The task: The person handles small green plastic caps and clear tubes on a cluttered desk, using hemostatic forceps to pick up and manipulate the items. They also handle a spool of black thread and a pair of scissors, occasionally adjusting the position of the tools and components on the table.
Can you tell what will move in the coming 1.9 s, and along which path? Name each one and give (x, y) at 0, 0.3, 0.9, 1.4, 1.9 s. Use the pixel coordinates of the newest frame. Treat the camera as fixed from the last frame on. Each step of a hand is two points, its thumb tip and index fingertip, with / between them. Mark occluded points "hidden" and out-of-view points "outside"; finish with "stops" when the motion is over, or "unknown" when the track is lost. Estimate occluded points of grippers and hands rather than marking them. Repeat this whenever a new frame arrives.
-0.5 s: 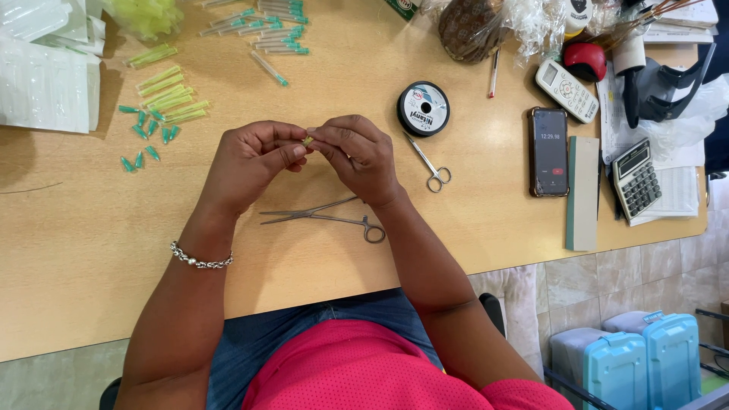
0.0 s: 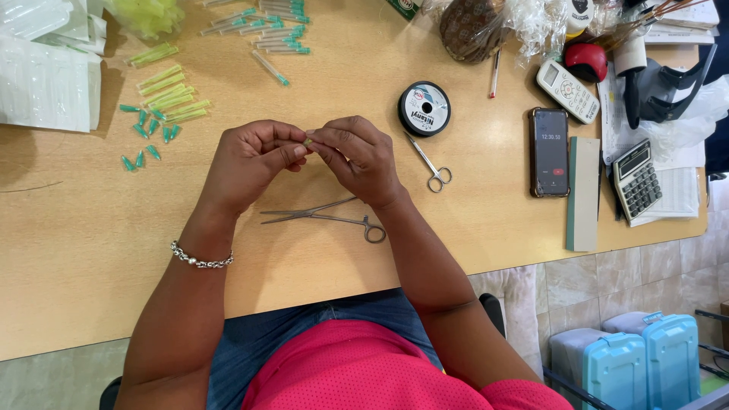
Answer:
small yellow-green plastic tube: (306, 142) (306, 142) (303, 143) (225, 106) (144, 68)
left hand: (303, 150)/(305, 140) (303, 150)/(304, 139) (302, 147)/(303, 134) (167, 60)/(162, 54) (276, 73)/(275, 74)
right hand: (313, 139)/(310, 136) (314, 137)/(319, 129) (309, 139)/(305, 135) (327, 123)/(316, 114) (338, 112)/(329, 105)

